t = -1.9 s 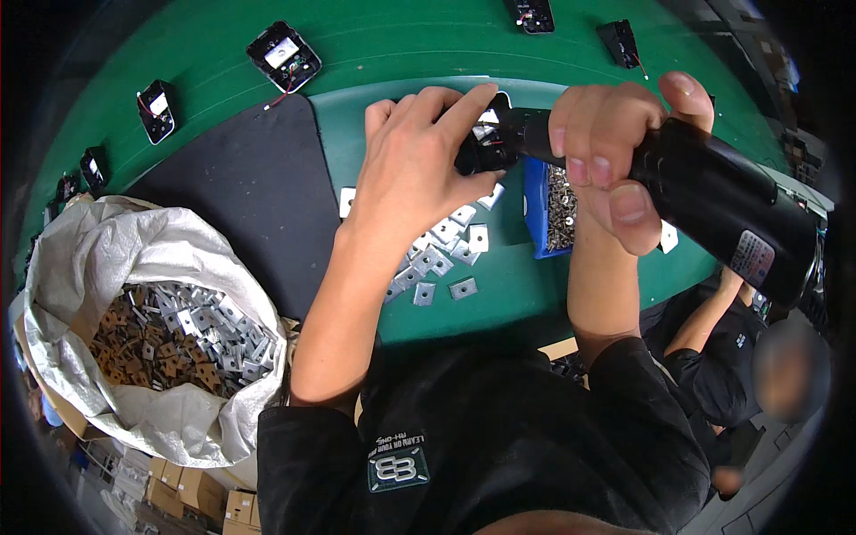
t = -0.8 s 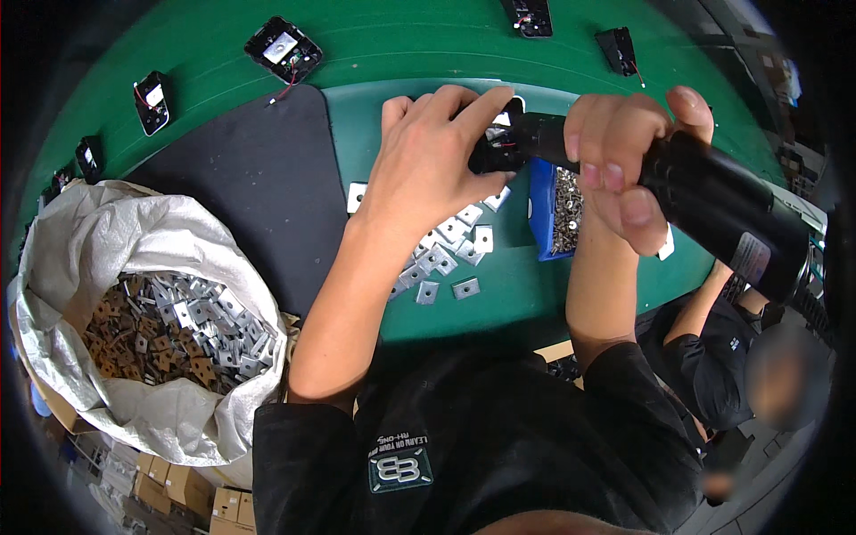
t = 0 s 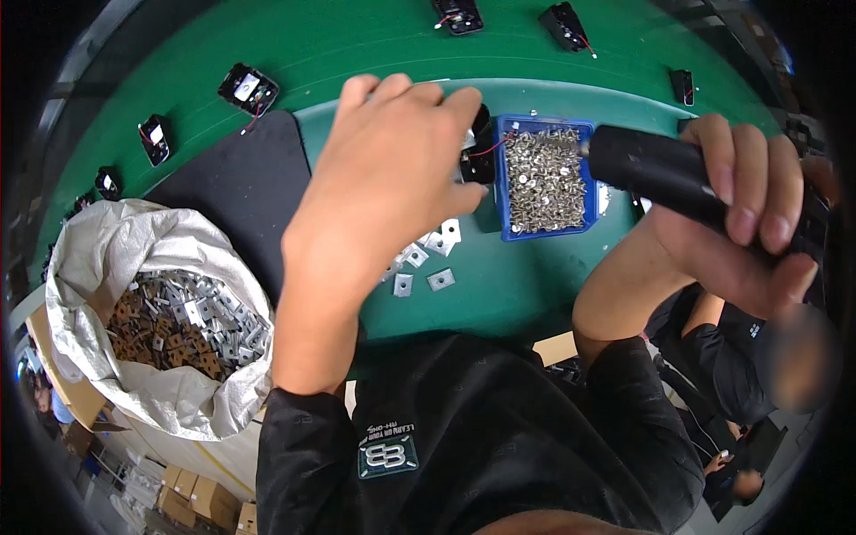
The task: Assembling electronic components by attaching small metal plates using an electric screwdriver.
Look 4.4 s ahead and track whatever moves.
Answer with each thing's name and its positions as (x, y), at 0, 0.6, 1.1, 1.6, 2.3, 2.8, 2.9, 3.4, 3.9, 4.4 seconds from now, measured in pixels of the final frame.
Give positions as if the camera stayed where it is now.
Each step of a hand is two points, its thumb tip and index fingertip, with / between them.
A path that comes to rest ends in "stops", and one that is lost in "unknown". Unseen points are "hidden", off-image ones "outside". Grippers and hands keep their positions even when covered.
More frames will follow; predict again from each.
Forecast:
black electric screwdriver: (716, 187) (696, 178) (695, 176) (722, 173) (724, 171) (722, 160) (720, 158) (722, 174) (722, 183) (717, 190)
black plastic housing with wire: (476, 144) (346, 51) (253, 76) stops
black plastic housing with wire: (457, 13) (457, 13) (457, 13) (457, 13) (457, 13) (408, 11) (408, 14) (412, 39) (423, 72) (453, 102)
small square metal plate: hidden hidden (368, 171) (361, 174) (419, 4) (414, 18) (413, 21) (409, 34) (421, 65) hidden
left hand: (453, 173)/(476, 88) (351, 84)/(333, 15) (382, 177)/(360, 156) (368, 178)/(365, 159) (409, 4)/outside (400, 23)/outside (401, 28)/outside (410, 44)/(397, 21) (415, 64)/(402, 47) (497, 170)/(507, 134)

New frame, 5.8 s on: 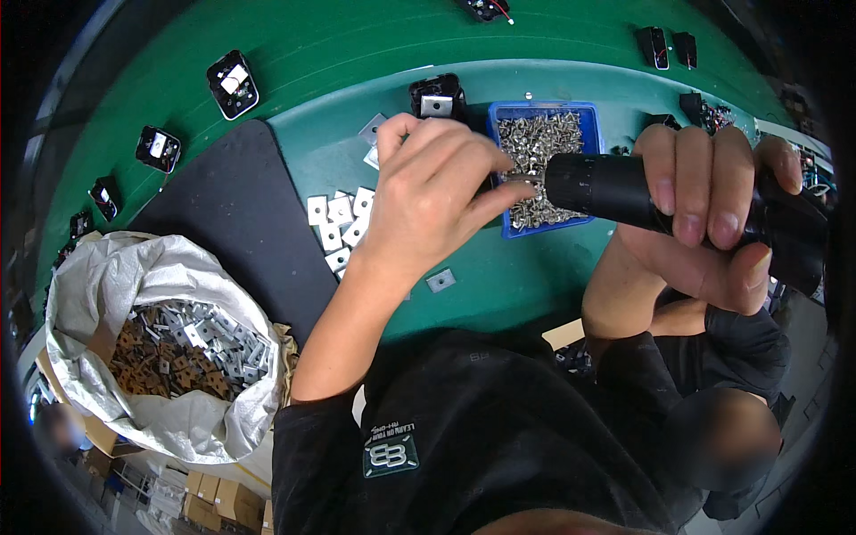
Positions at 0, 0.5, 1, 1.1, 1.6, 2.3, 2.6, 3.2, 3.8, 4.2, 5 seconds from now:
black electric screwdriver: (702, 203) (646, 103) (618, 76) (616, 75) (632, 75) (610, 87) (597, 68) (670, 113) (688, 111) (722, 142) (718, 132)
black plastic housing with wire: (437, 100) (441, 116) (444, 113) (442, 113) (442, 113) (419, 118) (428, 108) (434, 112) (328, 57) (283, 71) (283, 71)
small square metal plate: (436, 106) (438, 107) (441, 103) (439, 103) (442, 102) (430, 96) (426, 94) (432, 102) (326, 51) (283, 66) (283, 66)
small square metal plate: (372, 128) (372, 128) (372, 128) (372, 128) (372, 128) (372, 128) (372, 128) (372, 128) (372, 128) (375, 129) (384, 4)
left hand: (511, 194)/(496, 170) (445, 159)/(440, 69) (450, 154)/(443, 68) (448, 154)/(443, 69) (446, 150)/(443, 68) (423, 150)/(414, 70) (439, 144)/(431, 61) (440, 150)/(433, 68) (341, 83)/(304, 25) (372, 147)/(353, 129) (376, 3)/outside
right hand: (749, 303)/(793, 188) (690, 138)/(701, 34) (643, 90)/outside (639, 86)/outside (605, 83)/outside (464, 123)/(489, 3) (526, 111)/(555, 29) unknown

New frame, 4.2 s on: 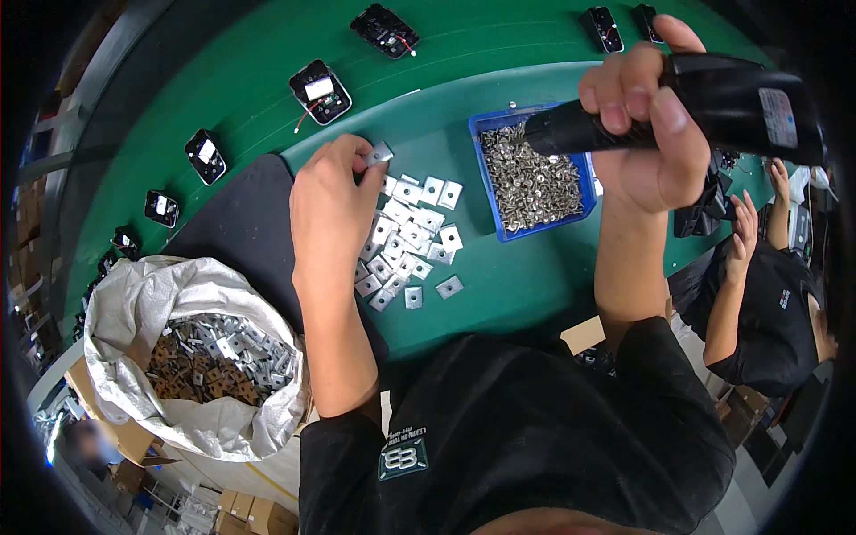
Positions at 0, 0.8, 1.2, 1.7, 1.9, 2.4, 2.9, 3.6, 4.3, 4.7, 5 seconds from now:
black electric screwdriver: (682, 110) (676, 101) (678, 104) (691, 138) (690, 158) (683, 180) (685, 181) (676, 177) (667, 171) (628, 150) (569, 98)
black plastic housing with wire: (384, 31) (384, 31) (373, 45) (415, 135) (412, 129) (412, 129) (412, 129) (412, 129) (412, 129) (412, 129) (413, 141)
small square metal plate: (379, 154) (372, 39) (371, 41) (421, 129) (414, 132) stops
left hand: (378, 170)/(360, 156) (365, 38)/(350, 34) (365, 39)/(349, 21) (416, 131)/(410, 108) (425, 133)/(414, 98) (501, 197)/(498, 174) (490, 187)/(507, 165) (493, 187)/(504, 166) (496, 183)/(493, 172) (474, 191)/(463, 129) (440, 194)/(406, 96)
right hand: (675, 113)/(653, 12) (669, 130)/(649, 15) (675, 135)/(654, 17) (721, 184)/(714, 47) (748, 227)/(757, 105) (762, 268)/(778, 130) (763, 283)/(790, 152) (751, 279)/(778, 148) (741, 272)/(770, 139) (710, 239)/(720, 99) (633, 132)/outside

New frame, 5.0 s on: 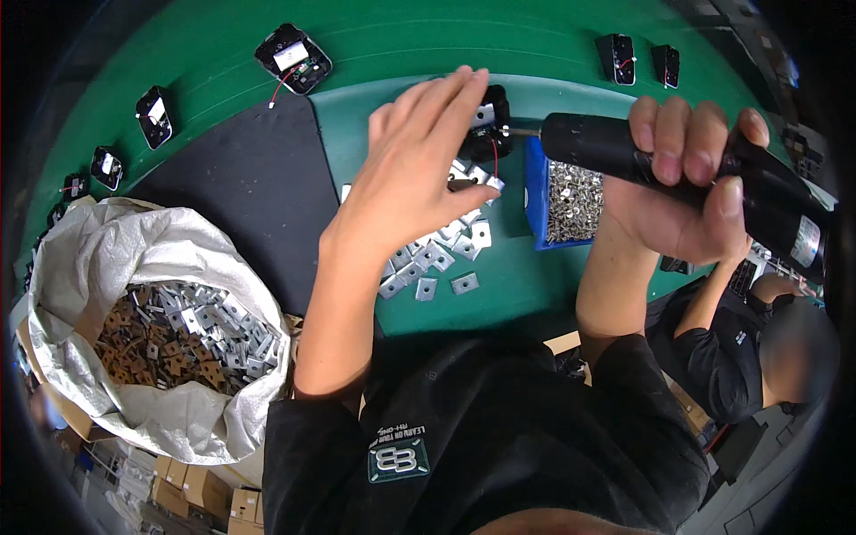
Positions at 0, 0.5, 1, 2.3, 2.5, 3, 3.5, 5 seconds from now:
black electric screwdriver: (695, 167) (680, 141) (678, 142) (662, 173) (689, 179) (748, 218) (732, 162) (767, 207)
black plastic housing with wire: (486, 123) (501, 126) (505, 127) (502, 129) (502, 127) (460, 45) (362, 20) (362, 20)
small square metal plate: (483, 115) (503, 111) (506, 112) (504, 114) (503, 116) (459, 41) (365, 13) (365, 13)
left hand: (484, 184)/(494, 74) (498, 166)/(507, 83) (502, 166)/(512, 85) (496, 164)/(512, 84) (491, 164)/(512, 84) (465, 80)/(473, 7) (435, 98)/(445, 43) (566, 29)/(546, 15)
right hand: (734, 220)/(763, 118) (705, 164)/(730, 73) (698, 163)/(725, 75) (623, 214)/(673, 144) (696, 280)/(764, 161) (754, 233)/(767, 140) (719, 139)/(720, 82) (762, 242)/(772, 131)

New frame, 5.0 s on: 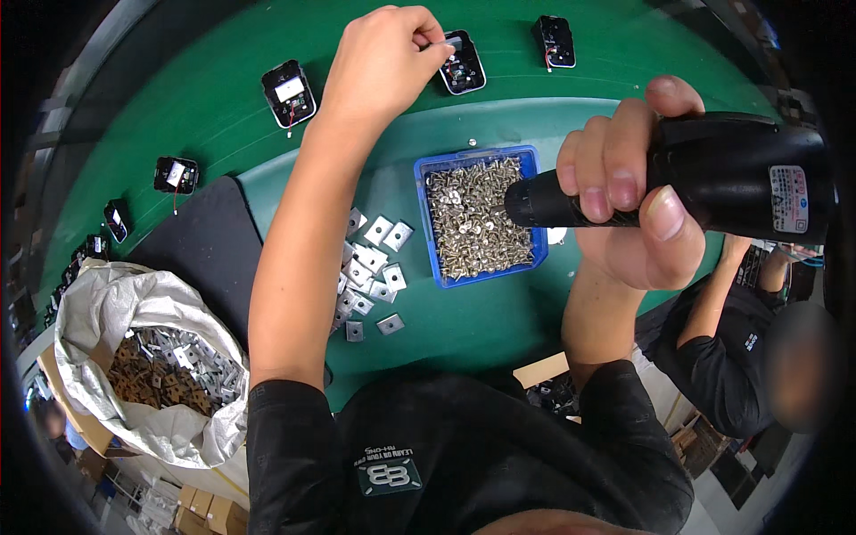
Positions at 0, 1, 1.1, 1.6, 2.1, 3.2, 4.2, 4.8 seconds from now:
black electric screwdriver: (675, 177) (639, 187) (643, 192) (625, 271) (605, 286) (579, 252) (457, 149) (440, 166)
black plastic housing with wire: (460, 62) (372, 177) (375, 182) (362, 181) (362, 181) (362, 181) (380, 186) (381, 187)
small square metal plate: (451, 44) (375, 163) (378, 173) (370, 173) (370, 173) (370, 173) (383, 174) (384, 173)
left hand: (446, 52)/(426, 43) (368, 159)/(363, 135) (365, 173)/(362, 151) (423, 259)/(412, 219) (446, 267)/(445, 245) (426, 257)/(413, 188) (397, 220)/(373, 145) (396, 220)/(373, 145)
right hand: (677, 231)/(657, 58) (684, 240)/(660, 61) (691, 240)/(668, 58) (723, 392)/(778, 210) (711, 415)/(777, 245) (683, 373)/(719, 175) (479, 173)/(478, 47) (461, 195)/(445, 75)

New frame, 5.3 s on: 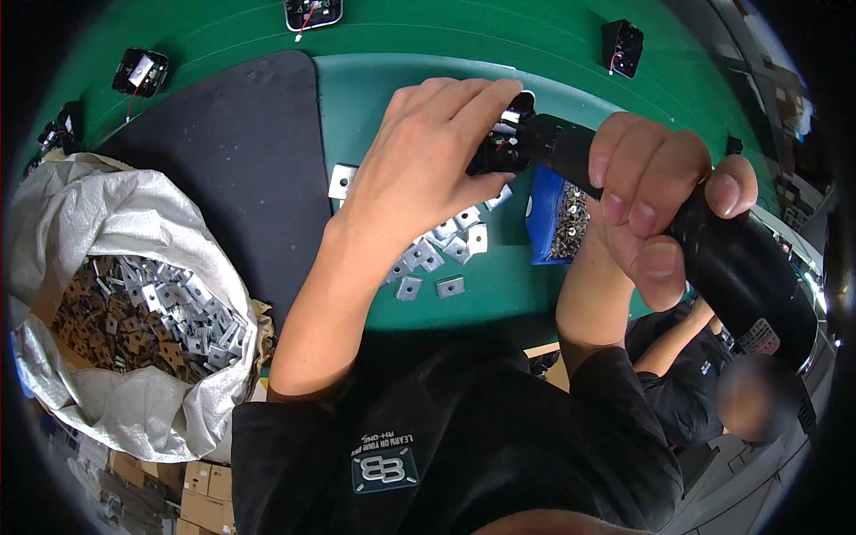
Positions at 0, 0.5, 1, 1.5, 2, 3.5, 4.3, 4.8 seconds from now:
black electric screwdriver: (689, 221) (683, 229) (738, 289) (750, 263) (753, 260) (736, 296) (732, 289) (733, 286)
black plastic housing with wire: (503, 134) (510, 135) (507, 135) (506, 8) (536, 1) stops
black plastic housing with wire: (622, 48) (622, 48) (622, 48) (622, 48) (622, 48) (622, 48) (622, 48) (512, 124)
small square metal plate: (507, 122) (515, 123) (508, 123) outside outside stops
small square metal plate: hidden hidden hidden hidden hidden (453, 161) (520, 121) (518, 114)
left hand: (498, 173)/(524, 87) (496, 174)/(530, 86) (492, 169)/(521, 91) (500, 37)/outside (616, 75)/outside (450, 171)/(449, 150) (504, 125)/(501, 110) (513, 112)/(509, 87)
right hand: (640, 276)/(741, 198) (631, 299)/(695, 236) (721, 384)/(802, 348) (743, 278)/(781, 207) (741, 272)/(783, 208) (741, 335)/(789, 277) (738, 334)/(780, 276) (744, 343)/(786, 278)

